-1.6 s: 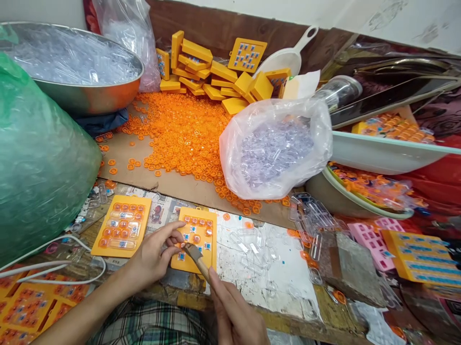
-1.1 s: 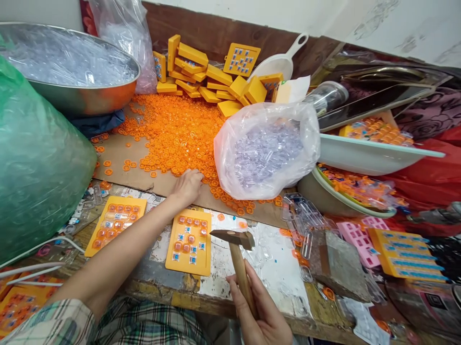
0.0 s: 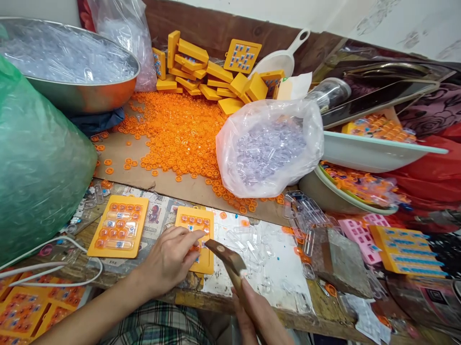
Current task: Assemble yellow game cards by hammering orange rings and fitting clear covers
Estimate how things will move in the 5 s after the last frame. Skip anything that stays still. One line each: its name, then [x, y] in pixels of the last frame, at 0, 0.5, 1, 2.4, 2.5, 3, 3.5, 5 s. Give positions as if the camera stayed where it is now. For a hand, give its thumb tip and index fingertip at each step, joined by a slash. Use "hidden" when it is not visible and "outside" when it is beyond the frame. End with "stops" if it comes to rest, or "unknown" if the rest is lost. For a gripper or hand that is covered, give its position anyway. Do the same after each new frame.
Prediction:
wooden-handled hammer: [238, 284] [243, 273] [243, 273] [202, 279] [205, 280] [244, 262] hidden [215, 246]
left hand: [196, 247]/[205, 234] [183, 198]/[189, 193] [183, 185]/[187, 187] [172, 255]/[181, 237] [172, 254]/[179, 235] [175, 254]/[171, 230] [230, 238]/[234, 243] [178, 235]/[180, 217]
right hand: [241, 303]/[243, 280] [243, 299]/[249, 273] [241, 296]/[249, 273] [223, 312]/[210, 278] [223, 312]/[212, 280] [241, 287]/[245, 261] unknown

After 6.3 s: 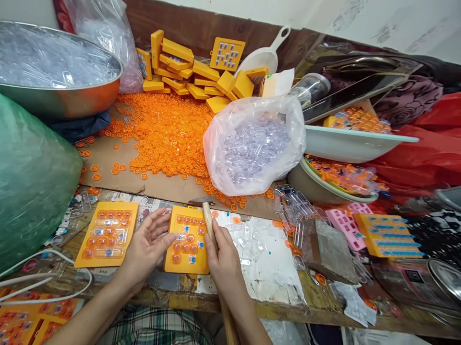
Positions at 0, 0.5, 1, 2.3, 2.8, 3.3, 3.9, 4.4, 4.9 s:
yellow game card: [188, 241] [176, 241] [181, 248] [186, 251] [180, 246] [186, 242] [185, 243] [176, 229] [172, 228]
clear plastic cover strip: hidden hidden [244, 251] [188, 242] [182, 238] [187, 233] [184, 241] [175, 227] [170, 222]
clear plastic cover strip: hidden hidden hidden hidden [237, 263] [185, 268] [187, 264] [179, 247] [176, 250]
orange ring: [194, 249] [182, 250] [187, 259] hidden [186, 257] [193, 253] hidden hidden hidden
left hand: [178, 230]/[167, 210] [175, 236]/[170, 217] [178, 242]/[176, 222] [180, 244]/[177, 223] [175, 230]/[174, 219] [176, 226]/[176, 218] [196, 274]/[177, 234] [186, 248]/[167, 219] [182, 245]/[165, 218]
right hand: [208, 234]/[208, 215] [249, 252]/[244, 243] [248, 250]/[242, 240] [183, 243]/[202, 214] [244, 277]/[237, 262] [197, 269]/[195, 264] [194, 264]/[211, 252] [190, 241]/[204, 227] [229, 172]/[219, 166]

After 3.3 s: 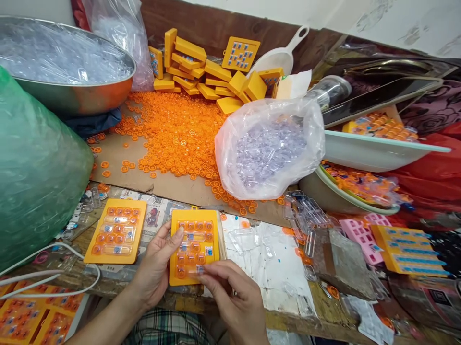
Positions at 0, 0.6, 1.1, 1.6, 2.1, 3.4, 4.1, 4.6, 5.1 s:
yellow game card: [194, 246] [194, 246] [185, 232] [181, 232] [186, 231] [166, 242] [171, 241] [170, 233] [172, 237]
clear plastic cover strip: [195, 237] [193, 244] [184, 230] [179, 224] [185, 229] hidden hidden hidden hidden
clear plastic cover strip: [193, 272] [195, 268] [187, 251] [184, 253] hidden hidden hidden hidden hidden
small clear plastic cover: hidden hidden hidden [237, 170] [206, 235] [190, 246] [190, 241] [191, 239] [192, 244]
left hand: [184, 228]/[184, 220] [205, 280]/[185, 237] [196, 253]/[175, 221] [192, 250]/[173, 219] [201, 251]/[178, 223] [173, 264]/[145, 232] [177, 259]/[151, 224] [182, 251]/[165, 221] [178, 257]/[161, 220]
right hand: [204, 274]/[203, 269] [202, 268]/[220, 258] [199, 245]/[213, 232] [239, 176]/[229, 169] [211, 240]/[210, 229] [188, 247]/[198, 242] [190, 241]/[196, 238] [193, 241]/[199, 239] [192, 246]/[202, 237]

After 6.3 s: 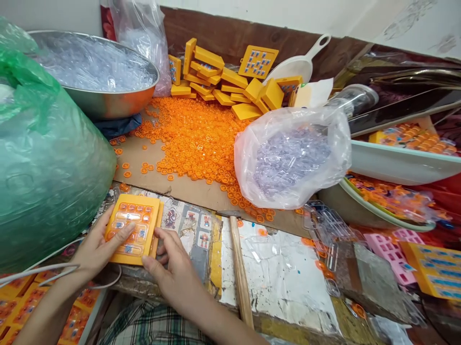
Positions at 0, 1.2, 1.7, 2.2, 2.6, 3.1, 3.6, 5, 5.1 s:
wooden-handled hammer: [238, 256] hidden hidden [238, 241] [265, 256] [249, 251] [285, 265] [278, 266] [276, 267]
yellow game card: [132, 229] hidden hidden [145, 235] stops
yellow game card: [246, 112] [246, 112] [252, 116] [232, 108] [215, 246] [222, 259] stops
left hand: [132, 222]/[124, 203] [249, 109]/[244, 109] [245, 102]/[240, 105] [232, 116]/[237, 104] [235, 287]/[240, 276] [209, 225]/[217, 219] unknown

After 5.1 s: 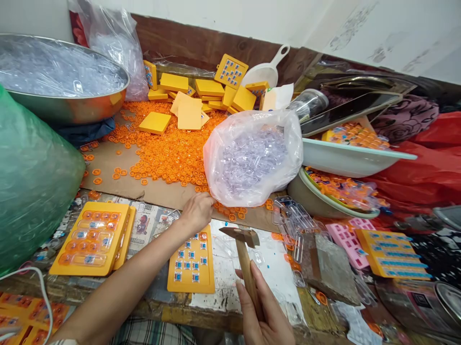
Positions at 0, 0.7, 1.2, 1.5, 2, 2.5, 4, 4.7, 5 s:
wooden-handled hammer: [244, 261] [236, 260] [217, 256] [236, 252] [235, 256] [224, 258] [227, 261] [199, 256] [228, 254]
right hand: [241, 284]/[247, 260] [234, 286]/[238, 260] [227, 285]/[223, 257] [234, 278]/[241, 252] [232, 280]/[238, 255] [226, 284]/[230, 259] [223, 283]/[228, 259] [211, 283]/[202, 254] [222, 276]/[229, 254]

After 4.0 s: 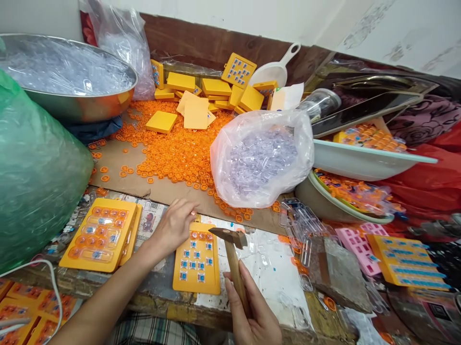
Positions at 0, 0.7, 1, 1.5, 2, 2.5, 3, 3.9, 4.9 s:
wooden-handled hammer: [233, 263] [205, 256] [234, 256] [238, 261] [235, 274] [241, 277] [248, 272] [222, 282] [243, 270]
left hand: [191, 214]/[200, 208] [184, 235]/[190, 216] [194, 201]/[199, 195] [197, 198]/[201, 199] [213, 247]/[217, 234] [209, 228]/[212, 219] [205, 199]/[210, 202] [197, 255]/[202, 237] [204, 206]/[209, 206]
right hand: [229, 285]/[234, 261] [217, 284]/[208, 255] [227, 278]/[235, 256] [233, 283]/[240, 262] [238, 306]/[242, 281] [238, 302]/[243, 276] [240, 290]/[248, 272] [231, 315]/[228, 284] [238, 291]/[245, 271]

